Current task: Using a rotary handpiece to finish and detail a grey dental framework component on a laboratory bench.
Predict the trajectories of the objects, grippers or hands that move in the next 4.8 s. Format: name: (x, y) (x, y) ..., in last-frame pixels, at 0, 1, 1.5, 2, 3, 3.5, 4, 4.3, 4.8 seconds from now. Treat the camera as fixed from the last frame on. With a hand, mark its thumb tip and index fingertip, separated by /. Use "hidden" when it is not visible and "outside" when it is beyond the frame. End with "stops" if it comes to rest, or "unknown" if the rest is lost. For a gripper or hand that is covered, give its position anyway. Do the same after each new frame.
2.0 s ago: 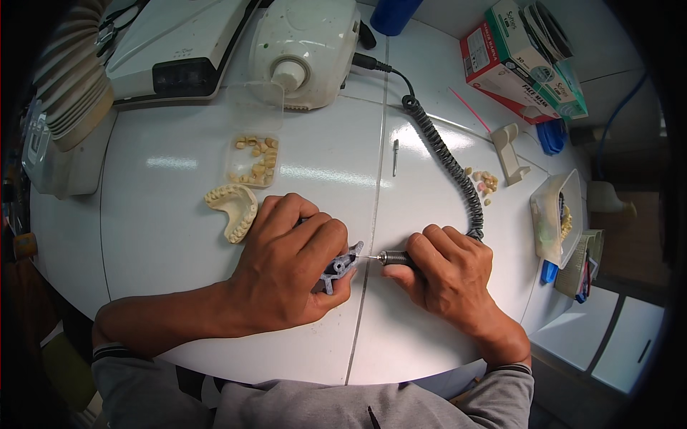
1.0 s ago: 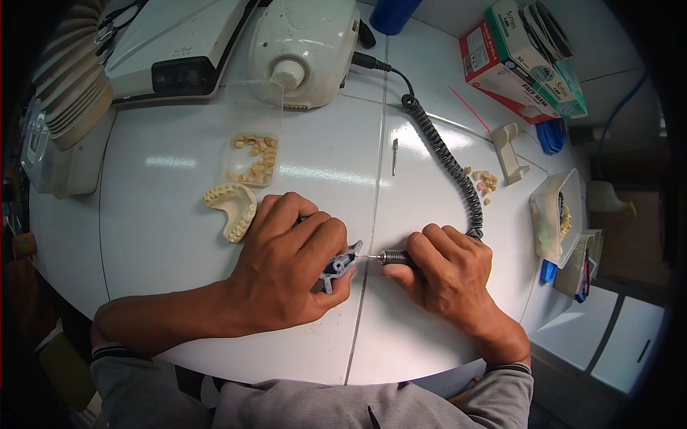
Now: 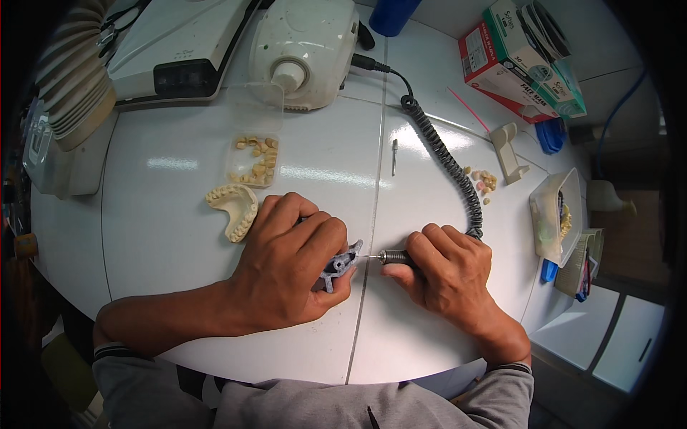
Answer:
grey dental model: (338, 263) (338, 263) (338, 264) (339, 266) (341, 270) (344, 273) (348, 268) (353, 271) (361, 273)
rotary handpiece with coiled cord: (406, 257) (406, 257) (407, 257) (407, 258) (407, 260) (411, 262) (428, 250) (432, 251) (426, 259)

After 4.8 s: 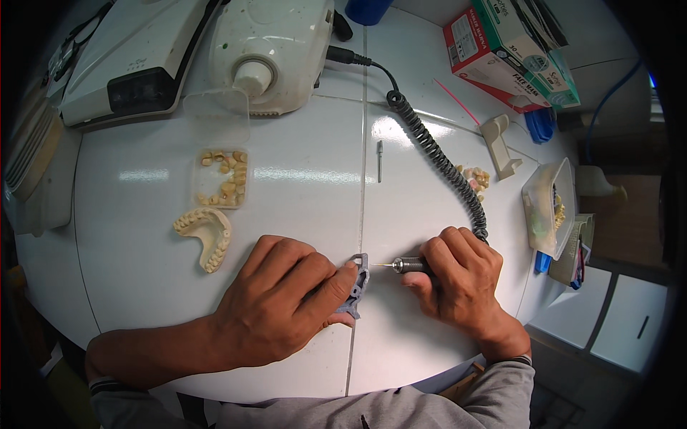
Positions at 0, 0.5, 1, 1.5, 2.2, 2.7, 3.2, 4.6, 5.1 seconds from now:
left hand: (345, 323)/(349, 269) (359, 328)/(342, 272) stops

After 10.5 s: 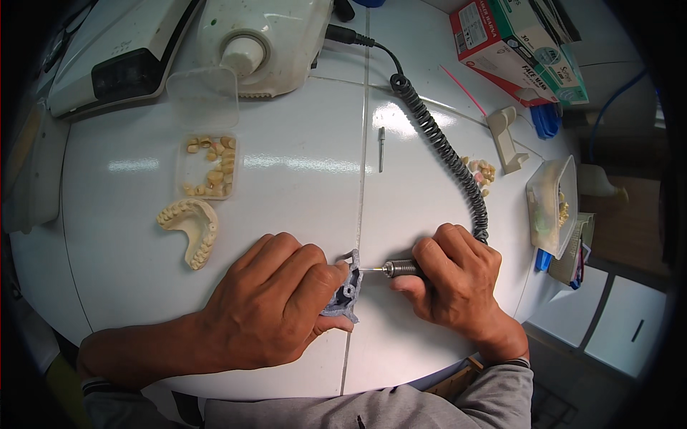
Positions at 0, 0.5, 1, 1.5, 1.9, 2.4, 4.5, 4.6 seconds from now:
grey dental model: (345, 287) (342, 287) (315, 272) (312, 268) (312, 270) (321, 288) (333, 305) (334, 305)
rotary handpiece with coiled cord: (411, 268) (415, 263) (428, 240) (431, 222) (430, 224) (407, 259) hidden (396, 281)
left hand: (354, 327)/(333, 274) (352, 330)/(333, 273) (310, 284)/(330, 256) (301, 277)/(328, 264) (315, 290)/(327, 252) (345, 335)/(325, 266) (331, 304)/(323, 284) (331, 305)/(323, 283)
right hand: (380, 281)/(423, 260) (383, 276)/(426, 258) (398, 248)/(438, 234) (405, 229)/(442, 218) (404, 231)/(440, 221) (382, 276)/(416, 254) unknown

